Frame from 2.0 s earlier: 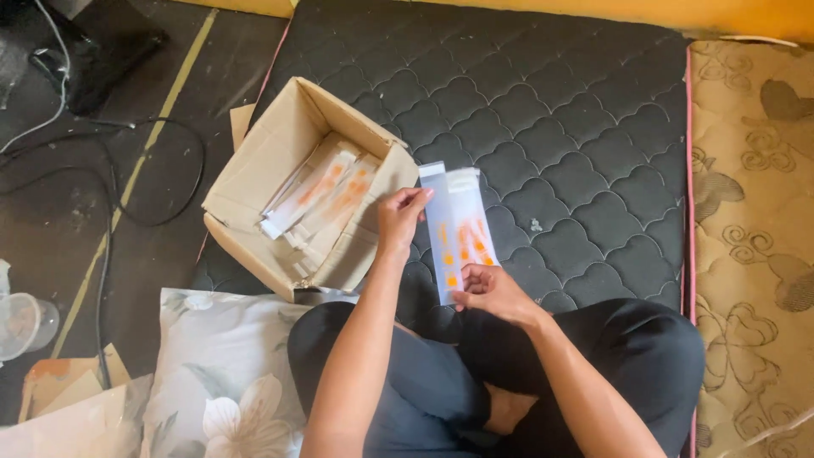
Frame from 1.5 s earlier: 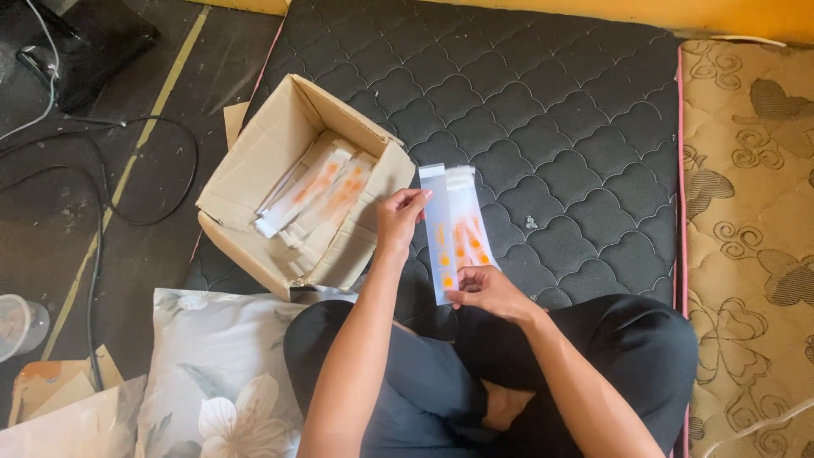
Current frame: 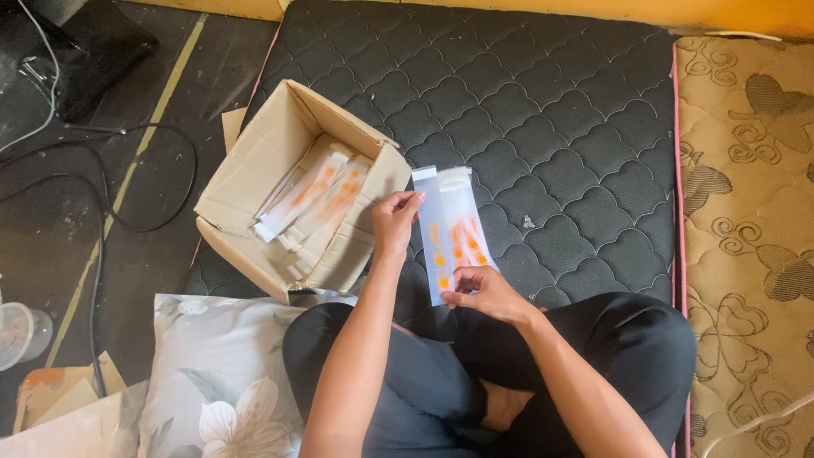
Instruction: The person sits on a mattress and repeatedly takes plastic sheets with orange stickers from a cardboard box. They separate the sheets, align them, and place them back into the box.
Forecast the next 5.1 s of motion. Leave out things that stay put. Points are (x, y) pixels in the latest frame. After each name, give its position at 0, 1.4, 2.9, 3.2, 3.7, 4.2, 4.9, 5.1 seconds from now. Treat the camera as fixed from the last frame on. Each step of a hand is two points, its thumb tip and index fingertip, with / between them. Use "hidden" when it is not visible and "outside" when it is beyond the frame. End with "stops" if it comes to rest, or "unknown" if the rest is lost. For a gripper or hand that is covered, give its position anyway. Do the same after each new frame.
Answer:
translucent plastic strip with orange stickers: (435, 237) (472, 249) (442, 249) (442, 249) (447, 221) (522, 232) (483, 225) (481, 225)
left hand: (425, 195)/(422, 194) (468, 233)/(467, 229) (437, 202)/(437, 202) (438, 202)/(436, 203) (417, 198)/(420, 199) (480, 242)/(481, 232) (421, 230)/(430, 232) (418, 224)/(433, 236)
right hand: (441, 300)/(447, 296) (522, 231)/(471, 237) (467, 268)/(436, 300) (465, 270)/(436, 301) (475, 254)/(490, 243) (483, 242)/(482, 254) (516, 222)/(516, 226) (518, 222)/(522, 224)

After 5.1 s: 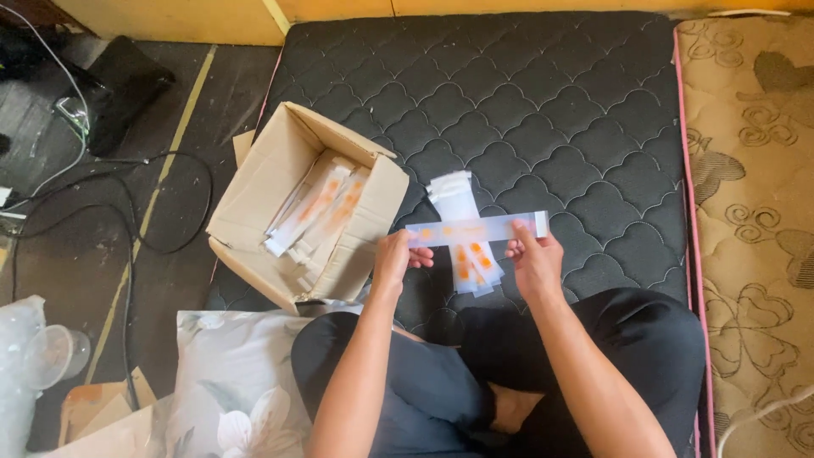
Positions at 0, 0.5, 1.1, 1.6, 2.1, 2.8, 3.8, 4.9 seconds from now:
translucent plastic strip with orange stickers: (477, 230) (479, 230) (479, 229) (478, 228) (501, 231) (472, 272) (438, 260) (439, 264)
left hand: (414, 233)/(430, 244) (412, 241)/(417, 235) (407, 232)/(411, 228) (407, 232)/(410, 227) (428, 249)/(432, 250) (463, 251)/(463, 251) (420, 218)/(419, 217) (419, 223)/(420, 224)
right hand: (514, 224)/(518, 227) (517, 225)/(522, 226) (512, 227)/(518, 229) (511, 226)/(515, 227) (529, 219)/(531, 219) (465, 261)/(469, 251) (436, 319)/(437, 312) (439, 323)/(441, 317)

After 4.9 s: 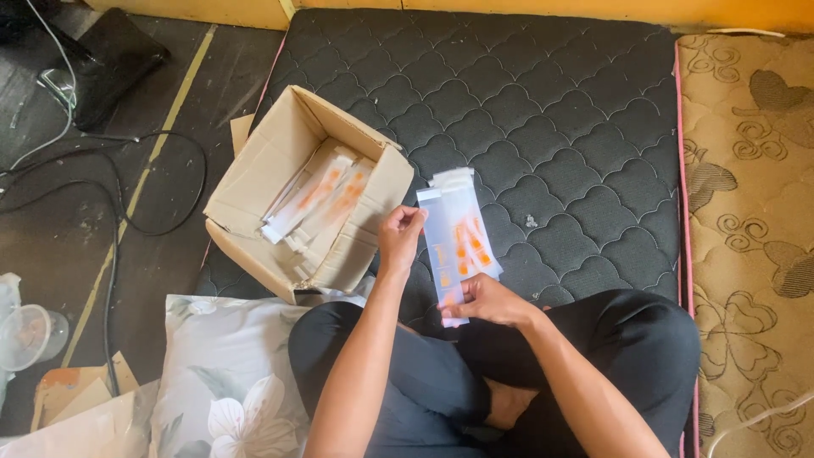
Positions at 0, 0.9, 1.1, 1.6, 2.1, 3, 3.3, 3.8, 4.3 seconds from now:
translucent plastic strip with orange stickers: (443, 257) (466, 216) (488, 222) (492, 235) (466, 224) (465, 222) (467, 223) (466, 223) (492, 210)
left hand: (424, 215)/(424, 216) (416, 217)/(411, 209) (442, 228)/(438, 220) (442, 239)/(439, 233) (420, 227)/(419, 225) (412, 222)/(414, 226) (411, 222)/(413, 226) (412, 223)/(413, 228) (445, 250)/(446, 245)
right hand: (440, 316)/(442, 310) (513, 237)/(516, 232) (519, 230)/(520, 234) (497, 233)/(502, 236) (520, 224)/(520, 223) (522, 224)/(522, 222) (523, 223)/(522, 222) (523, 223)/(522, 221) (535, 218)/(536, 218)

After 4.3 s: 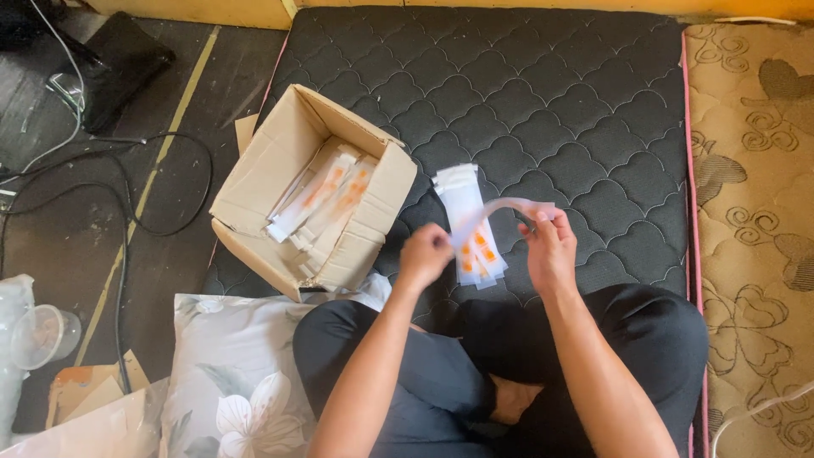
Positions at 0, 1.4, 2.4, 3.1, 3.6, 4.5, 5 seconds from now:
translucent plastic strip with orange stickers: (495, 206) (449, 245) (448, 239) (448, 228) (490, 235) (455, 238) (447, 236)
left hand: (448, 247)/(450, 243) (438, 191)/(433, 190) (433, 190)/(432, 189) (424, 196)/(422, 194) (470, 260)/(473, 258) (439, 197)/(438, 197) (432, 194)/(432, 195)
right hand: (538, 214)/(540, 214) (450, 282)/(440, 289) (448, 281)/(439, 289) (462, 266)/(455, 264) (507, 228)/(487, 219) (485, 241)/(458, 255) (462, 277)/(454, 292)

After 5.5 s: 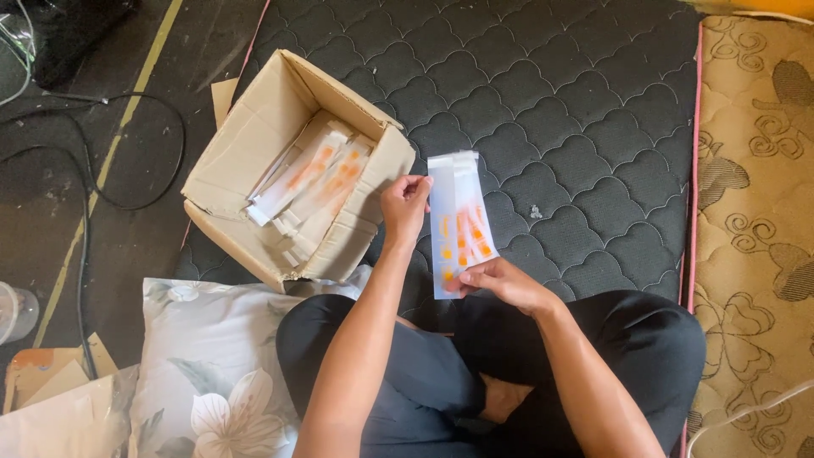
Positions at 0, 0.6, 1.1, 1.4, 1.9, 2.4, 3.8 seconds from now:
translucent plastic strip with orange stickers: (444, 228) (448, 225) (455, 228) (460, 222) (452, 219) stops
translucent plastic strip with orange stickers: (334, 186) (334, 186) (334, 186) (334, 186) (334, 186) (338, 190) (453, 234)
left hand: (428, 181)/(427, 180) (430, 186)/(431, 186) (433, 203)/(435, 200) (449, 203)/(441, 196) (293, 140)/(287, 142) (318, 205)/(313, 199) (426, 230)/(436, 226)
right hand: (460, 276)/(449, 287) (460, 262)/(454, 277) (462, 273)/(462, 271) (458, 288)/(466, 263) (377, 217)/(376, 201) (356, 199)/(333, 180) (444, 228)/(441, 223)

